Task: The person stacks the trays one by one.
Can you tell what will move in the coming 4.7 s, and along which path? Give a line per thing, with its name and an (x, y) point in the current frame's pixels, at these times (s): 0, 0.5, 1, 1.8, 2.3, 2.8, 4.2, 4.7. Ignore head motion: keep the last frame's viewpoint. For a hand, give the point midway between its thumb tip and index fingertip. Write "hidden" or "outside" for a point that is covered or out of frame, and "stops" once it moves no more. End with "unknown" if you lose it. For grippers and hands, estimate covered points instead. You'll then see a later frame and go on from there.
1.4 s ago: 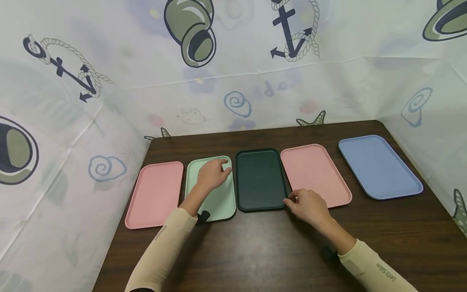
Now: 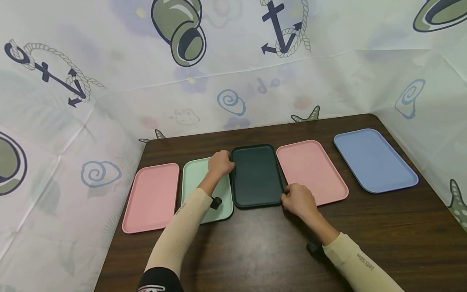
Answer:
dark green tray: (257, 175) (254, 166) (253, 161) stops
left hand: (223, 164) (220, 153) (223, 151) (224, 152) (224, 148) (229, 150) (178, 215) (180, 219)
right hand: (278, 192) (273, 184) (275, 181) (274, 181) (271, 177) (271, 174) (229, 202) (229, 202)

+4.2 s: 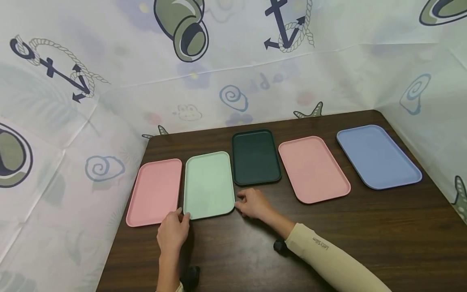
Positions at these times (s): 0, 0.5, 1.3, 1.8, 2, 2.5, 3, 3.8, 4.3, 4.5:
mint green tray: (209, 185) (210, 187) (208, 194) (225, 193) (237, 193) (254, 191) (259, 186) (257, 177) (256, 171) (255, 168)
left hand: (180, 210) (181, 214) (184, 219) (200, 222) (210, 221) (224, 216) (228, 210) (227, 200) (227, 191) (226, 188)
right hand: (230, 198) (230, 199) (232, 202) (250, 206) (262, 209) (277, 211) (281, 206) (278, 194) (276, 186) (275, 183)

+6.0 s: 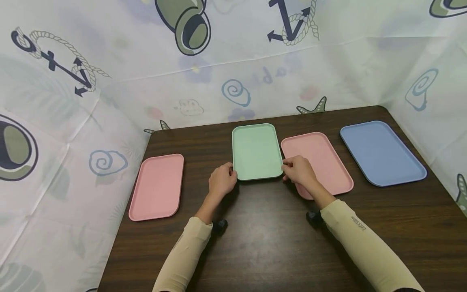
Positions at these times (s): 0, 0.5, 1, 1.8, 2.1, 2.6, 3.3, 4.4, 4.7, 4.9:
mint green tray: (257, 152) (257, 152) (257, 150) (265, 143) (266, 143) (259, 148) stops
left hand: (228, 170) (228, 170) (230, 169) (232, 166) (232, 167) (232, 172) (241, 187) (292, 186) stops
right hand: (276, 164) (276, 162) (277, 162) (277, 161) (278, 160) (277, 162) (298, 159) (327, 150) stops

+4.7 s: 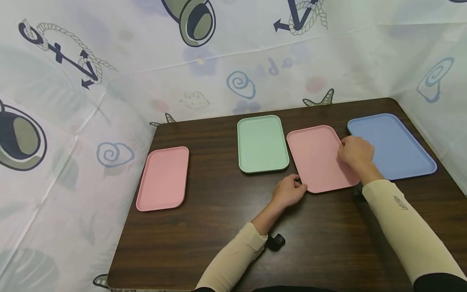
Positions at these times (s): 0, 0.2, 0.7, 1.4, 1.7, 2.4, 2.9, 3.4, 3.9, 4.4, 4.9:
pink tray: (322, 159) (323, 158) (319, 156) (289, 166) (274, 178) (266, 183) (269, 174) (268, 167) (268, 160) (267, 154) (265, 149)
left hand: (297, 180) (296, 181) (287, 176) (257, 190) (243, 205) (235, 209) (238, 199) (238, 190) (237, 182) (236, 175) (236, 170)
right hand: (335, 145) (337, 146) (336, 146) (307, 154) (291, 164) (284, 171) (286, 164) (285, 159) (283, 156) (282, 151) (280, 147)

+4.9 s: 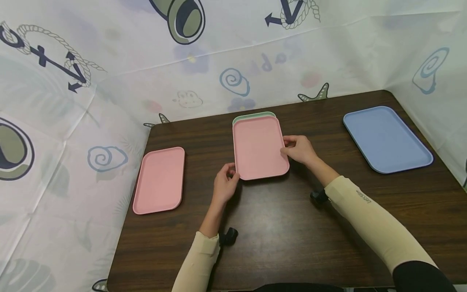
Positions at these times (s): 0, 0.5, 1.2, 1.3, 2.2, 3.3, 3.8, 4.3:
left hand: (231, 169) (231, 164) (229, 160) (230, 160) (230, 160) (258, 185) (307, 184) (354, 172)
right hand: (276, 144) (274, 142) (272, 141) (272, 141) (272, 142) (297, 160) (380, 152) unknown

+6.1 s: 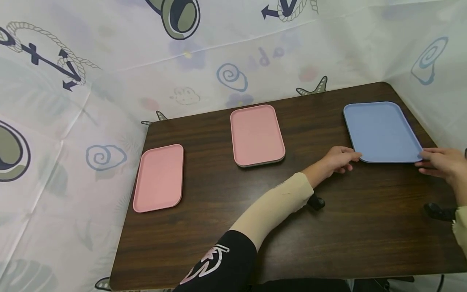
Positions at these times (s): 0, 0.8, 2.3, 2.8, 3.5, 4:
blue tray: (382, 132) (369, 132) (274, 158) (259, 165) (259, 158) (256, 150)
left hand: (353, 153) (334, 149) (245, 189) (232, 196) (232, 186) (229, 177)
right hand: (414, 149) (389, 155) (304, 178) (288, 185) (285, 177) (280, 170)

